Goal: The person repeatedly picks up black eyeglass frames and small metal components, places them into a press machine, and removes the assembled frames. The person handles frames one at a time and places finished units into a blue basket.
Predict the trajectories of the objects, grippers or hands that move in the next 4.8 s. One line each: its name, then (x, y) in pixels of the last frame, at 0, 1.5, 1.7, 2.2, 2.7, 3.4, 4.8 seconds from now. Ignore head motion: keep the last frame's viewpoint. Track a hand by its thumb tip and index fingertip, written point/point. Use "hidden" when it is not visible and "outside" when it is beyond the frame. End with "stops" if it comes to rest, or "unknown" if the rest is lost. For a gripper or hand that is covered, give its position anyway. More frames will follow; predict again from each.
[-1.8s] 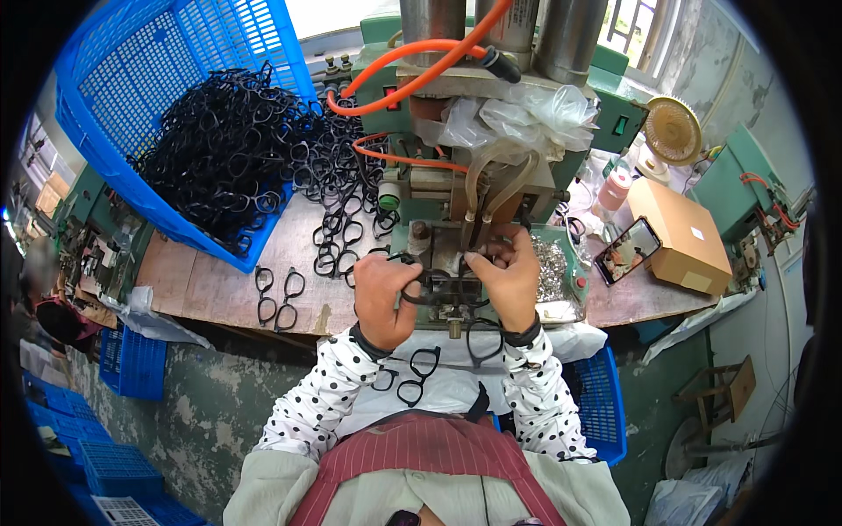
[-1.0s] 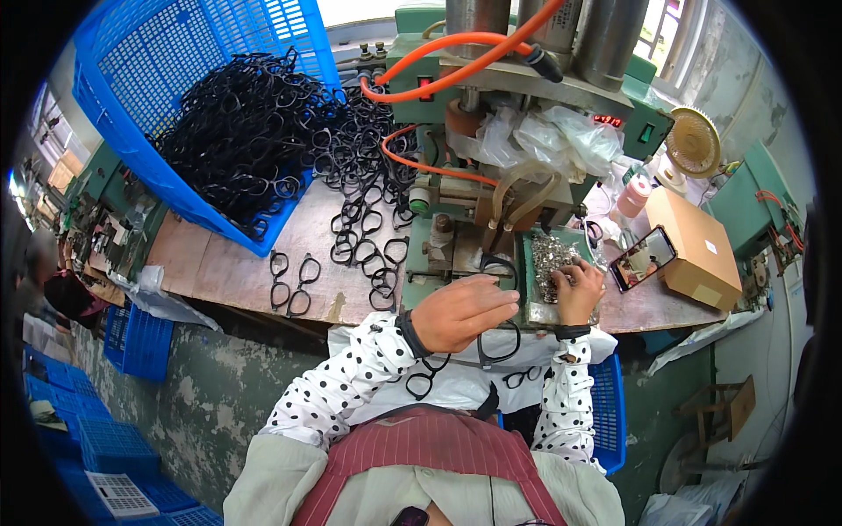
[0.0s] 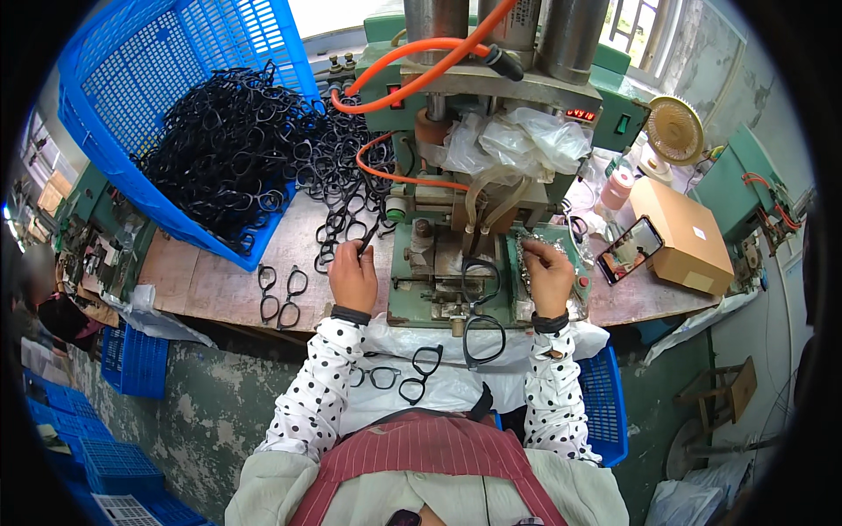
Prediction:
black eyeglass frame: (368, 237) (465, 290) (483, 310) (487, 311) (470, 372) stops
black eyeglass frame: hidden (348, 285) (348, 285) (348, 285) (346, 270) (354, 258) (479, 308)
left hand: (367, 254)/(363, 248) (450, 300)/(477, 280) (473, 323)/(502, 306) (476, 327)/(494, 304) (358, 282)/(348, 275) (353, 248)/(348, 247) (469, 321)/(497, 307)
right hand: (527, 254)/(526, 244) (482, 250)/(506, 220) (554, 251)/(566, 240) (554, 267)/(557, 267) (558, 267)/(558, 265) (504, 260)/(503, 247) (544, 270)/(553, 262)

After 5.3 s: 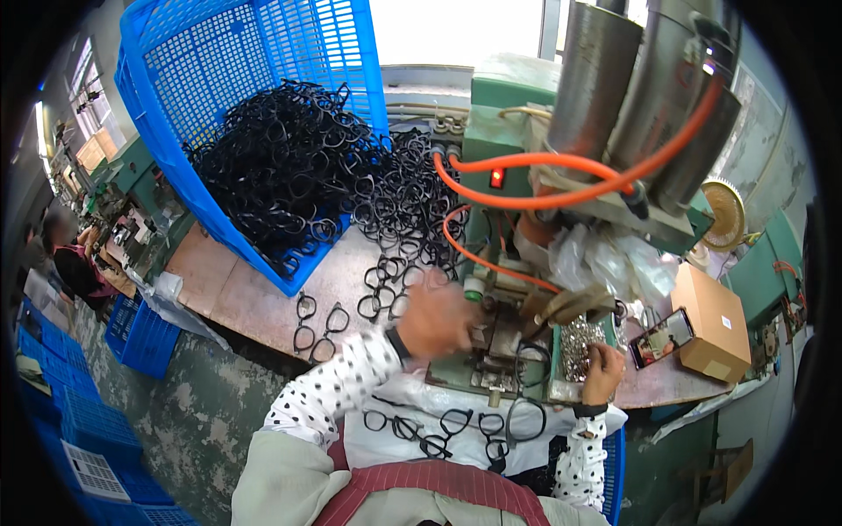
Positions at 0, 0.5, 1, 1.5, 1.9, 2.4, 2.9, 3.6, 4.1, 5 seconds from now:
black eyeglass frame: hidden hidden hidden hidden hidden (367, 302) (444, 266) (474, 351) (514, 381) (515, 378)
left hand: (462, 327)/(470, 308) (354, 199)/(337, 194) (404, 263)/(398, 256) (349, 355)/(353, 330) (336, 301)/(345, 284) (379, 307)/(380, 301) (465, 284)/(468, 277) (486, 356)/(506, 346) (511, 398)/(540, 388) (391, 312)/(407, 303)
right hand: (591, 348)/(593, 345) (596, 357)/(604, 350) (589, 347)/(593, 341) (581, 343)/(586, 338) (583, 347)/(585, 340) (559, 337)/(562, 326) (520, 334)/(545, 310) (516, 330)/(548, 302) (585, 356)/(595, 353) (592, 342)/(592, 337)

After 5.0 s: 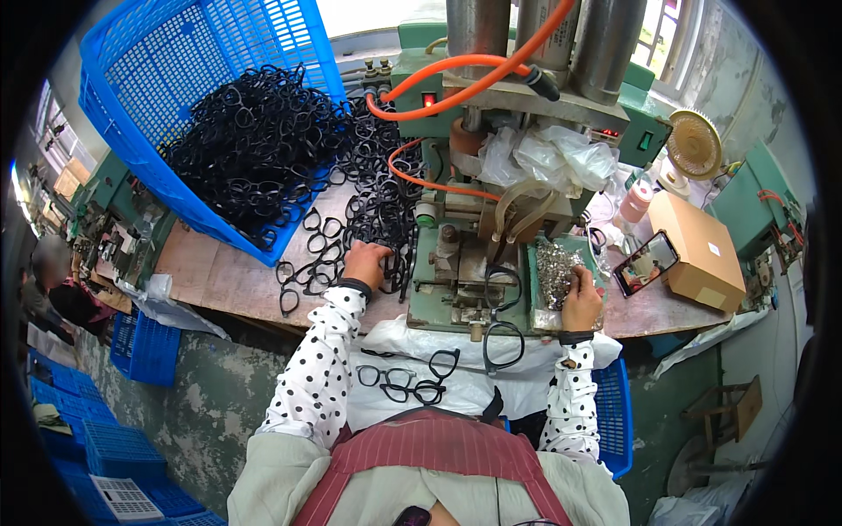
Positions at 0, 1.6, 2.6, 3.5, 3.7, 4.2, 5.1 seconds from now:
black eyeglass frame: (382, 263) (503, 318) (504, 324) (504, 324) hidden hidden hidden
black eyeglass frame: hidden hidden (352, 269) (459, 292) (492, 319) (502, 318) (501, 318)
left hand: (375, 264)/(389, 254) (490, 325)/(518, 313) (337, 242)/(344, 246) (461, 295)/(475, 277) (484, 326)/(511, 314) (492, 327)/(521, 313) (394, 244)/(384, 246)
right hand: (576, 275)/(576, 269) (557, 277)/(565, 270) (562, 274)/(564, 267) (494, 259)/(518, 234) (501, 259)/(525, 235) (561, 282)/(567, 280) (580, 274)/(582, 271)

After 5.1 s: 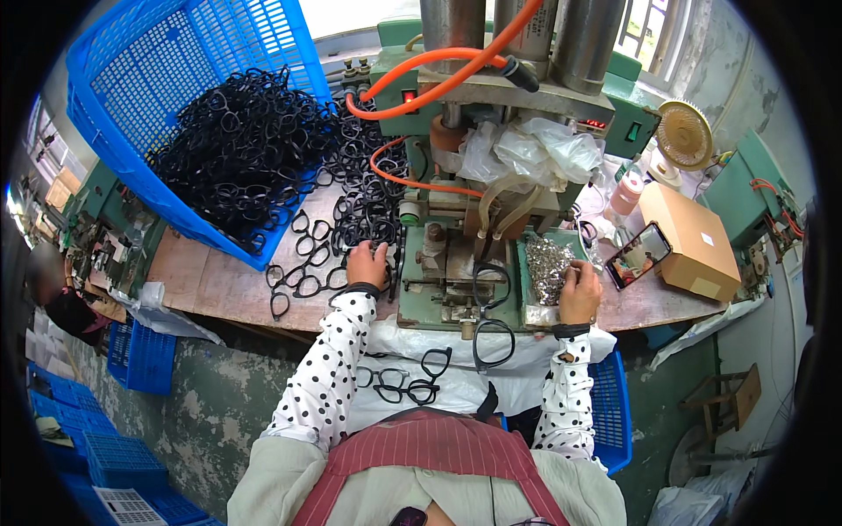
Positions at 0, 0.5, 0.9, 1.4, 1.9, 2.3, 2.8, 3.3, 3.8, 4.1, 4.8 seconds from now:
black eyeglass frame: (368, 252) (349, 241) (403, 208) (403, 209) (483, 320) (490, 316) (493, 315) (493, 315) (493, 315) (491, 316) (463, 388)
black eyeglass frame: hidden hidden hidden hidden (364, 289) (364, 289) (364, 289) (359, 285) (367, 269) (350, 235) (405, 201)
left hand: (383, 244)/(373, 246) (359, 237)/(361, 229) (402, 216)/(410, 209) (404, 217)/(410, 208) (479, 309)/(491, 304) (484, 295)/(496, 292) (459, 315)/(465, 314) (336, 308)/(335, 297) (372, 260)/(366, 267) (359, 230)/(363, 233) (404, 212)/(415, 206)
right hand: (572, 268)/(573, 265) (541, 261)/(543, 254) (513, 261)/(517, 254) (477, 256)/(506, 231) (529, 254)/(553, 225) (572, 272)/(584, 261) (560, 274)/(562, 269) (565, 269)/(569, 264) (526, 265)/(530, 254) (495, 260)/(508, 242) (483, 255)/(507, 244)

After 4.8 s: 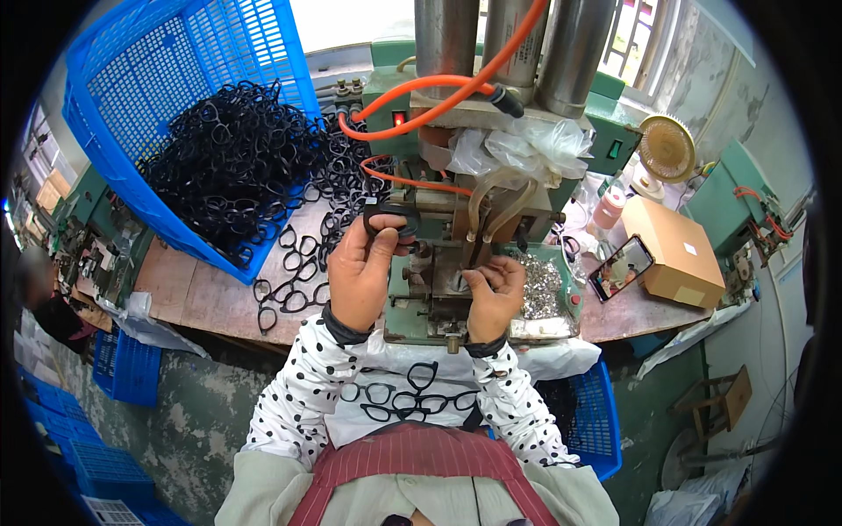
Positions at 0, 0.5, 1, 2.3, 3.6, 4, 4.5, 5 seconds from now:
black eyeglass frame: (391, 218) (477, 327) (478, 327) (479, 326) hidden hidden hidden hidden
black eyeglass frame: hidden hidden hidden (329, 243) (473, 331) (480, 329) (445, 326) (445, 326)
left hand: (390, 229)/(401, 223) (464, 339)/(493, 325) (461, 368)/(484, 337) (329, 248)/(328, 240) (464, 336)/(493, 325) (470, 339)/(496, 325) (352, 316)/(363, 302) (337, 289)/(340, 286)
right hand: (467, 270)/(490, 260) (553, 282)/(560, 277) (535, 287)/(541, 284) (523, 278)/(523, 268) (544, 262)/(555, 252) (547, 292)/(553, 290) (544, 288)/(546, 283) (525, 279)/(525, 269)

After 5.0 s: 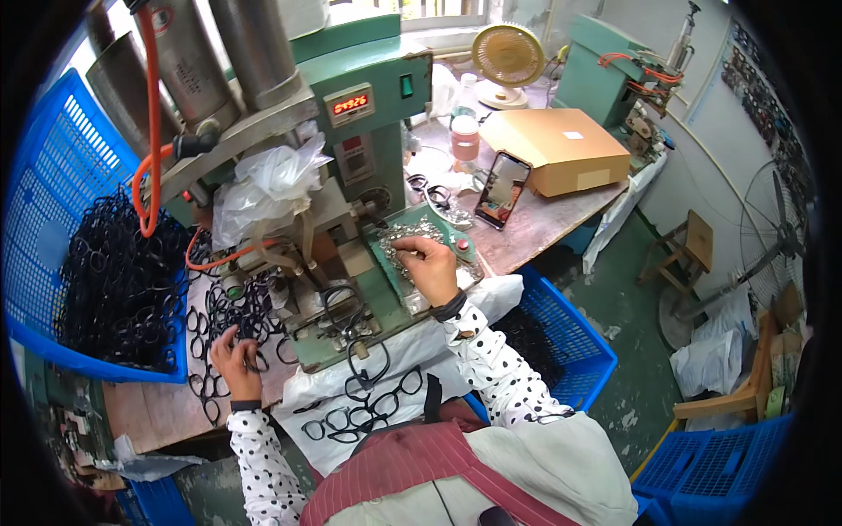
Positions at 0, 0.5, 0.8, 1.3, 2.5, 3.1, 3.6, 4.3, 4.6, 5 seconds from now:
black eyeglass frame: (355, 333) (370, 337) (373, 352) hidden hidden hidden hidden hidden hidden hidden
black eyeglass frame: (250, 352) (261, 311) (305, 339) (365, 333) (348, 349) (348, 349) (348, 349) hidden hidden hidden
black eyeglass frame: hidden hidden hidden hidden hidden (227, 312) (239, 316) (238, 269) (239, 270) (357, 340)
left hand: (249, 349)/(250, 344) (262, 318)/(261, 309) (314, 336)/(306, 318) (364, 341)/(373, 319) (192, 403)/(207, 400) (234, 314)/(231, 310) (236, 328)/(232, 311) (235, 285)/(239, 270) (235, 285)/(238, 270) (350, 351)/(362, 329)
right hand: (403, 252)/(398, 243) (345, 288)/(354, 258) (329, 281)/(342, 244) (426, 245)/(433, 230) (432, 244)/(432, 239) (423, 249)/(421, 246) (349, 275)/(345, 263) (337, 283)/(345, 265) (332, 280)/(346, 259) (346, 267)/(353, 232)

